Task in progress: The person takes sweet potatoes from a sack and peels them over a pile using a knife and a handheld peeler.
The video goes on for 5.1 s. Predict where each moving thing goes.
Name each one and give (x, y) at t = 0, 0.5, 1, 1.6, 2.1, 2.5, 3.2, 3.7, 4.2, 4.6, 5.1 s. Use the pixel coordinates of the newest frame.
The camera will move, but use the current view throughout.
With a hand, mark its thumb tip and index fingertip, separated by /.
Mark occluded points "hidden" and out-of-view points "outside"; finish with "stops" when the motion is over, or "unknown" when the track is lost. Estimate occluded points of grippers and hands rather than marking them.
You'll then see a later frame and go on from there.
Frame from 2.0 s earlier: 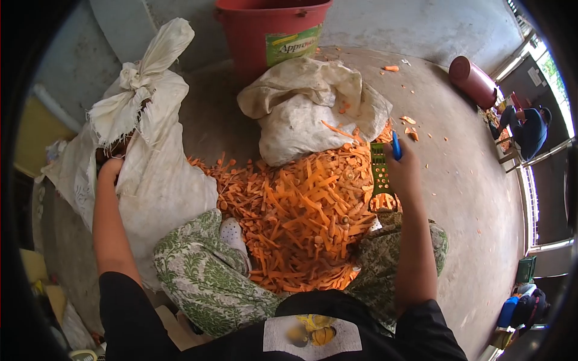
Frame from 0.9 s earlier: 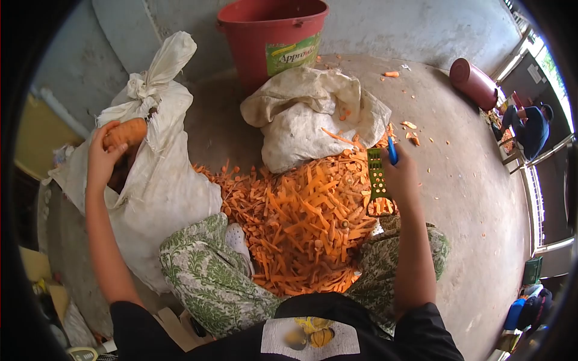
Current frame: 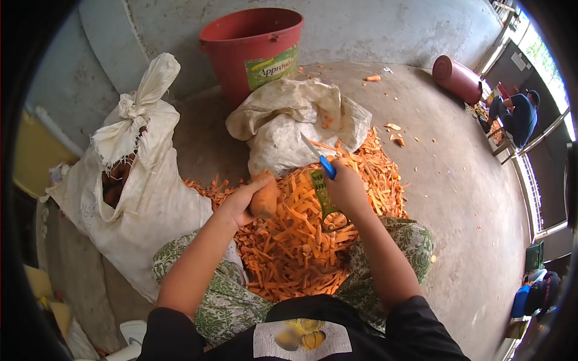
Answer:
orange sweet potato: (264, 196) (276, 202) (276, 192) (265, 180) (266, 180) (269, 183) (264, 196) (272, 194) (278, 213) (272, 214) (291, 223)
blue-handled knife: (322, 160) (310, 166) (304, 170) (277, 192) (278, 190) (282, 188) (287, 179) (285, 193) (328, 158) (344, 146) (314, 164)
green handheld peeler: (326, 199) (318, 203) (314, 207) (292, 222) (291, 222) (292, 224) (297, 220) (306, 224) (334, 192) (321, 172) (291, 196)
left hand: (268, 176)/(273, 182) (277, 204)/(285, 191) (279, 208)/(270, 182) (277, 196)/(261, 177) (275, 195)/(260, 176) (278, 196)/(264, 178) (271, 198)/(272, 179) (277, 205)/(277, 181) (282, 238)/(287, 200) (270, 191)/(287, 200) (278, 196)/(300, 200)
right hand: (326, 174)/(330, 174) (315, 180)/(323, 181) (310, 182)/(317, 182) (293, 205)/(298, 201) (293, 204)/(297, 199) (294, 200)/(298, 198) (290, 190)/(295, 187) (301, 201)/(306, 192) (332, 175)/(335, 175) (325, 152)/(325, 161) (302, 168)/(306, 177)

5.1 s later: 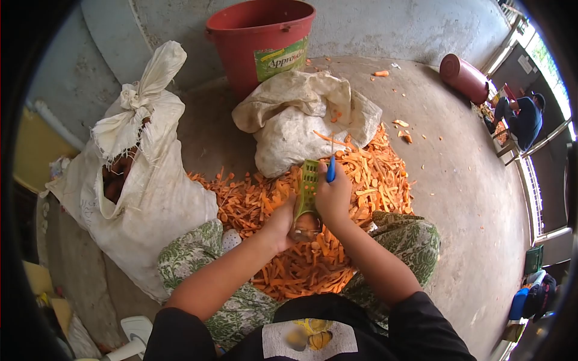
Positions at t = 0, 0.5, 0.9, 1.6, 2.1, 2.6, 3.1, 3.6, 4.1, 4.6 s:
blue-handled knife: (332, 161) (331, 171) (364, 150) (331, 173) (330, 175) (384, 140) (338, 162) (347, 160) (382, 141) (330, 160)
green handheld peeler: (307, 194) (305, 198) (331, 172) (306, 200) (303, 200) (348, 162) (309, 192) (312, 189) (349, 163) (306, 192)
left hand: (293, 193)/(315, 198) (293, 191)/(318, 202) (296, 192)/(317, 203) (299, 192)/(317, 203) (293, 190)/(313, 199) (303, 196)/(320, 210) (299, 194)/(316, 204) (296, 196)/(315, 203) (304, 201)/(318, 214) (297, 190)/(313, 200)
right hand: (321, 164)/(323, 174) (319, 170)/(322, 176) (348, 150)/(345, 155) (322, 173)/(322, 174) (318, 172)/(323, 171) (367, 143)/(361, 151) (331, 160)/(332, 173) (331, 160)/(331, 163) (370, 145)/(365, 150) (319, 168)/(322, 170)

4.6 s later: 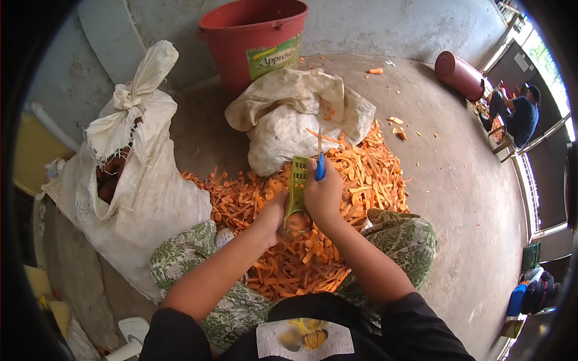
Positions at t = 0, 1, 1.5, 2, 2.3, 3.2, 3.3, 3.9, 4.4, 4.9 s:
orange sweet potato: (295, 223) (295, 218) (309, 237) (293, 224) (301, 225) (292, 225) (293, 228) (277, 208) (275, 192) (289, 194)
blue-handled knife: (321, 157) (366, 145) (362, 145) (315, 163) (368, 142) (324, 165) (315, 164) (330, 154) (296, 194) (314, 163)
green handheld peeler: (296, 190) (335, 164) (336, 164) (294, 195) (340, 162) (295, 196) (292, 197) (322, 189) (316, 224) (299, 222)
left hand: (287, 188)/(303, 198) (288, 192)/(308, 205) (306, 209)/(319, 220) (285, 189)/(302, 196) (296, 199)/(312, 210) (288, 191)/(305, 200) (287, 193)/(304, 201) (280, 188)/(287, 194) (289, 203)/(280, 179) (293, 210)/(281, 175)
right hand: (309, 165)/(312, 168) (352, 146)/(344, 154) (352, 147)/(350, 155) (306, 169)/(310, 171) (356, 146)/(352, 153) (313, 163)/(314, 169) (307, 167)/(310, 171) (325, 160)/(332, 166) (313, 206)/(317, 201) (293, 189)/(289, 180)

